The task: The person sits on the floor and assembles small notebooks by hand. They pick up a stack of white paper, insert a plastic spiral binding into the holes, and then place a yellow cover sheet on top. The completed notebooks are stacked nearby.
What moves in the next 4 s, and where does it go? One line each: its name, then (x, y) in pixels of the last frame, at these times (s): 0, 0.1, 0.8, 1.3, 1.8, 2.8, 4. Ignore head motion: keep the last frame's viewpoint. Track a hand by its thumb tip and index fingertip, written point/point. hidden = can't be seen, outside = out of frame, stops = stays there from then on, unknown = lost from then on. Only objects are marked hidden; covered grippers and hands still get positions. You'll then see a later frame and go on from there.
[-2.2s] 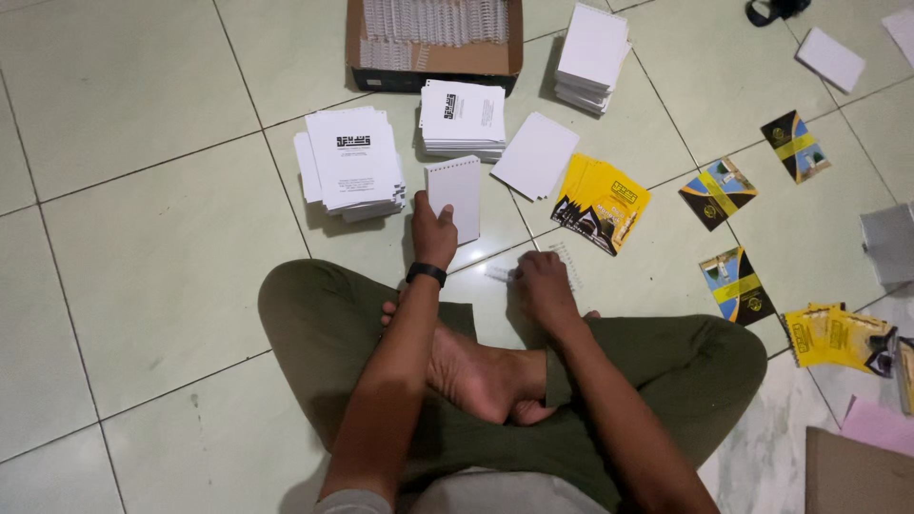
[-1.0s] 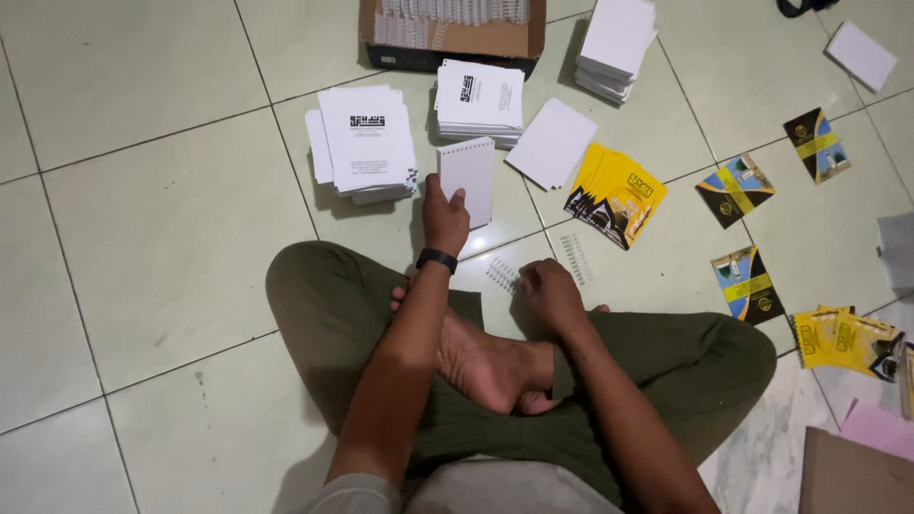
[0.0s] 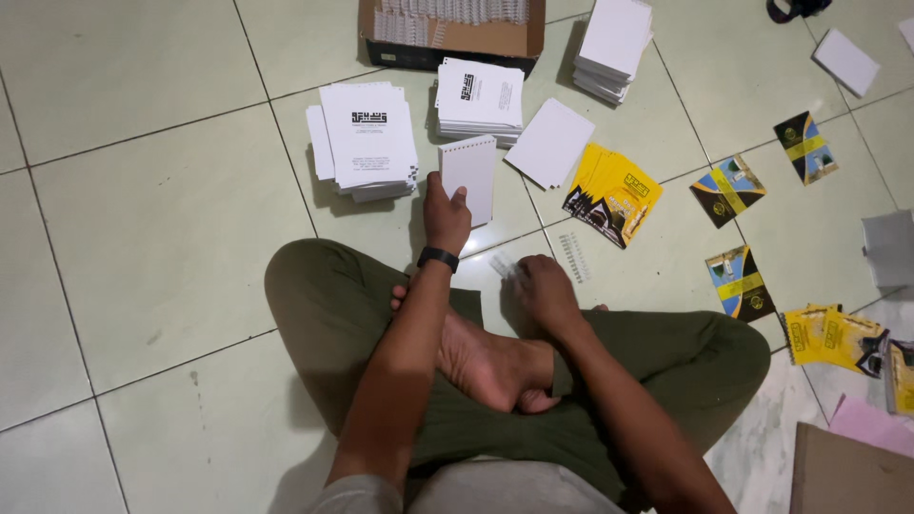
white spiral binding: (506, 267) (503, 265) (489, 255) (488, 242) (512, 251) stops
white spiral binding: (500, 263) (498, 260) (484, 241) (485, 234) (499, 238) stops
right hand: (517, 281)/(519, 265) (531, 267)/(534, 252) (527, 275)/(539, 267) (500, 255)/(503, 256) (513, 256)/(506, 233) (512, 257)/(528, 221) (520, 255)/(519, 237)

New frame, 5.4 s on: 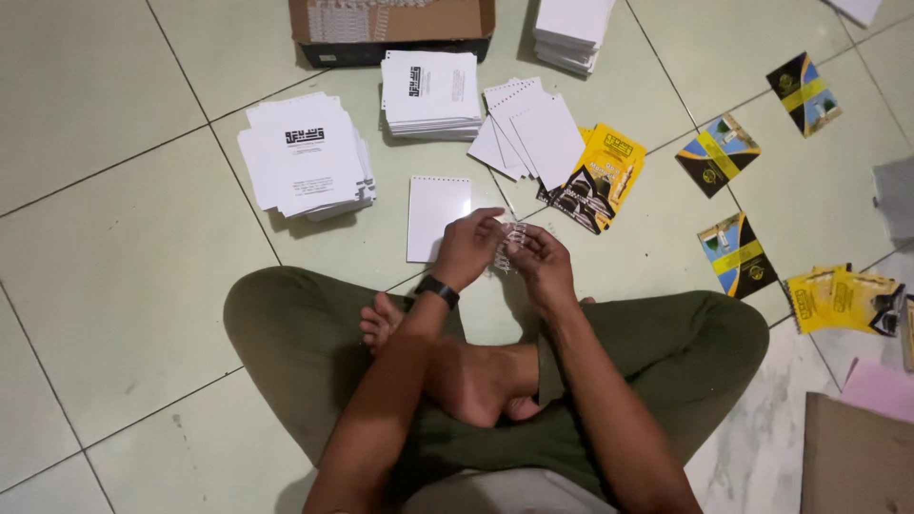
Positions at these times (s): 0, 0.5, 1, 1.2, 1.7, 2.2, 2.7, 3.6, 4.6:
white punched paper stack: (438, 218) (438, 218) (438, 218) (438, 218) (438, 218) (438, 218) (438, 218) (439, 208) (457, 191)
white spiral binding: (513, 243) (510, 245) (516, 246) (515, 247) (514, 250) (517, 248) (537, 242) (476, 215) (489, 202)
white spiral binding: (503, 254) (502, 254) (501, 258) (501, 258) (503, 263) (505, 265) (499, 273) (512, 252) (512, 252)
left hand: (506, 230)/(503, 215) (509, 241)/(508, 219) (512, 240)/(510, 219) (512, 241)/(509, 220) (512, 243)/(507, 225) (512, 241)/(507, 225) (511, 254)/(510, 237) (423, 223)/(405, 206) (441, 206)/(432, 184)
right hand: (508, 247)/(514, 225) (519, 239)/(514, 226) (526, 241)/(527, 221) (528, 238)/(521, 226) (526, 241)/(524, 225) (538, 235)/(532, 215) (540, 237)/(547, 223) (457, 239)/(467, 225) (477, 204)/(486, 185)

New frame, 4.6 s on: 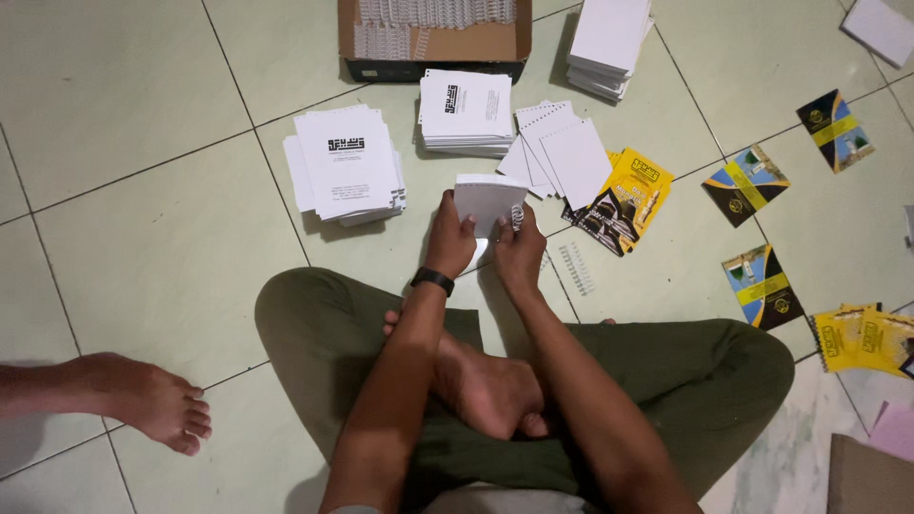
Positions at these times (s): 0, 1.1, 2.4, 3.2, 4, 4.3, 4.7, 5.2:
white punched paper stack: (487, 204) (505, 227) (525, 265) (529, 272) (529, 275) (531, 279) (528, 277) (528, 271)
white spiral binding: (517, 217) (575, 217) (537, 207) (541, 212) (547, 214) (552, 219) stops
left hand: (471, 218)/(463, 197) (492, 231)/(490, 212) (520, 265)/(530, 234) (523, 275)/(536, 238) (525, 279)/(538, 239) (527, 282)/(541, 246) (527, 280)/(537, 244) (520, 272)/(531, 239)
right hand: (505, 218)/(515, 200) (576, 225)/(570, 213) (531, 230)/(534, 202) (531, 219)/(537, 219) (540, 216)/(543, 220) (539, 220)/(546, 224) (549, 226)/(560, 228) (557, 228)/(565, 237)

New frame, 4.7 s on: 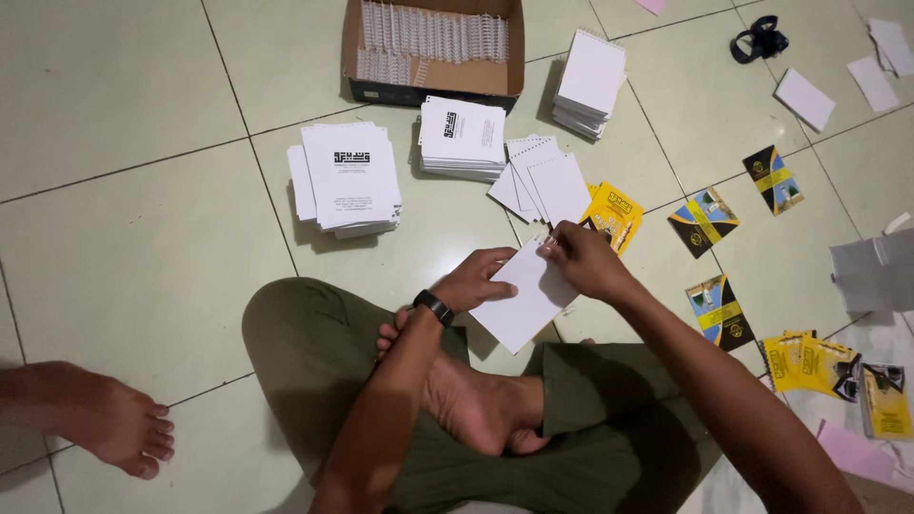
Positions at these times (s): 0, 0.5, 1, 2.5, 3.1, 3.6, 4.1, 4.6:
white spiral binding: (548, 244) (550, 241) (554, 241) (556, 249) (560, 255) (552, 250) (556, 250) (563, 258)
right hand: (545, 247)/(553, 250) (552, 249)/(557, 259) (556, 255)/(566, 260) (555, 266)/(565, 268) (551, 256)/(559, 258) (542, 258)/(552, 251) (543, 268)/(549, 256) (562, 274)/(561, 275)

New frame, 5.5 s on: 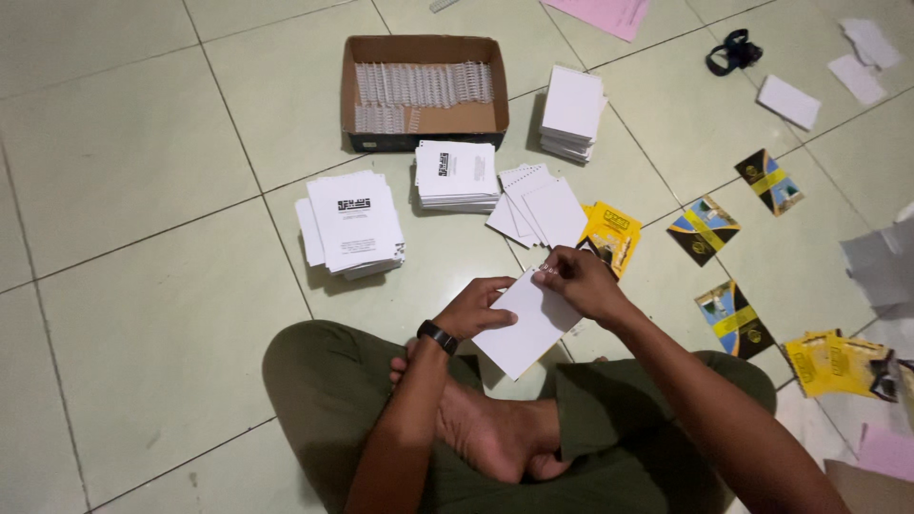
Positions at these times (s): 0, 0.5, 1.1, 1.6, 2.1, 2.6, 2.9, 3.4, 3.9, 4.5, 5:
white punched paper stack: (526, 323) (524, 308) (502, 254) (497, 226) (571, 107) (571, 99) stops
white spiral binding: (548, 271) (548, 264) (509, 222) (500, 193) hidden hidden hidden hidden hidden hidden hidden
stack of white pages with black logo: (356, 218) (356, 218) (356, 218) (356, 218) (356, 218) (356, 218) (350, 216) (346, 210) (429, 232) (462, 254) (464, 251)
left hand: (522, 324)/(532, 292) (516, 305)/(522, 276) (489, 258)/(480, 237) (478, 250)/(467, 237) (497, 251)/(483, 241) (398, 222)/(395, 207) (338, 227)/(307, 213) (332, 224)/(321, 219) (411, 245)/(398, 226) (446, 265)/(431, 247) (445, 266)/(430, 248)
right hand: (535, 279)/(543, 276) (551, 280)/(558, 278) (513, 266)/(526, 233) (504, 257)/(511, 238) (574, 131)/(593, 121) (434, 190)/(431, 179) (369, 213)/(386, 202) (360, 222)/(373, 217) (438, 248)/(447, 228) (467, 268)/(485, 247) (475, 271)/(484, 242)

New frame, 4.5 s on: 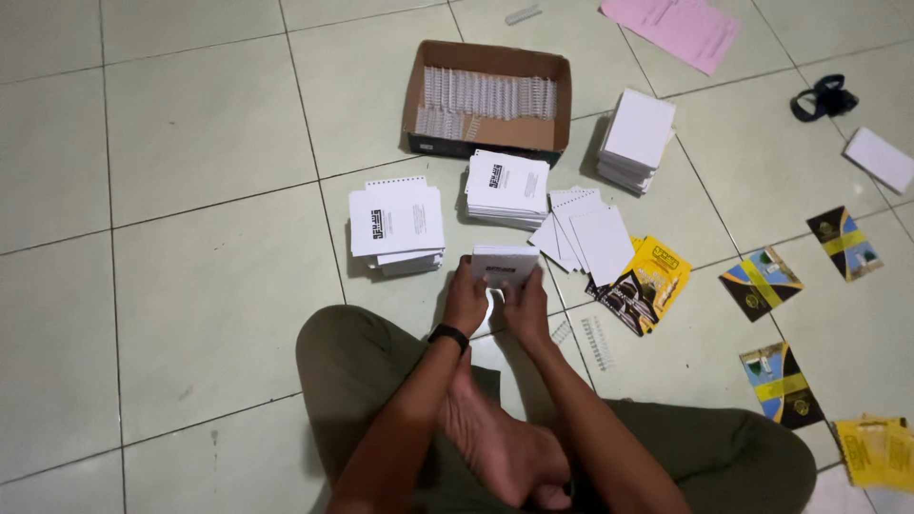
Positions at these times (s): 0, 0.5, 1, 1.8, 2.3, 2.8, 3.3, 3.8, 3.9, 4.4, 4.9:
stack of white pages with black logo: (503, 268) (504, 266) (514, 268) (521, 283) (498, 275) (510, 282) (511, 280) (505, 280) (518, 286) (516, 271) (518, 276)
yellow cover sheet: hidden hidden (661, 280) (673, 284) (541, 279) (516, 279) (516, 277) (501, 277) hidden hidden hidden
white cover sheet: (603, 244) (603, 244) (603, 244) (603, 244) (603, 244) (592, 232) (593, 239) (549, 272) (524, 284) (515, 275) (518, 280)
left hand: (485, 277)/(473, 257) (483, 278)/(471, 257) (505, 275)/(497, 255) (516, 284)/(512, 268) (517, 286)/(512, 268) (503, 281)/(496, 266) (506, 280)/(498, 262) (505, 266)/(503, 265) (512, 279)/(505, 263) (503, 289)/(497, 265) (511, 286)/(493, 263)
right hand: (505, 284)/(527, 265) (513, 288)/(526, 260) (522, 290)/(534, 289) (663, 304)/(678, 305) (542, 306)/(565, 283) (595, 259)/(626, 237) (606, 241)/(619, 242) (567, 269)/(566, 285) (534, 281)/(552, 265) (524, 282)/(535, 270) (526, 293)/(538, 278)

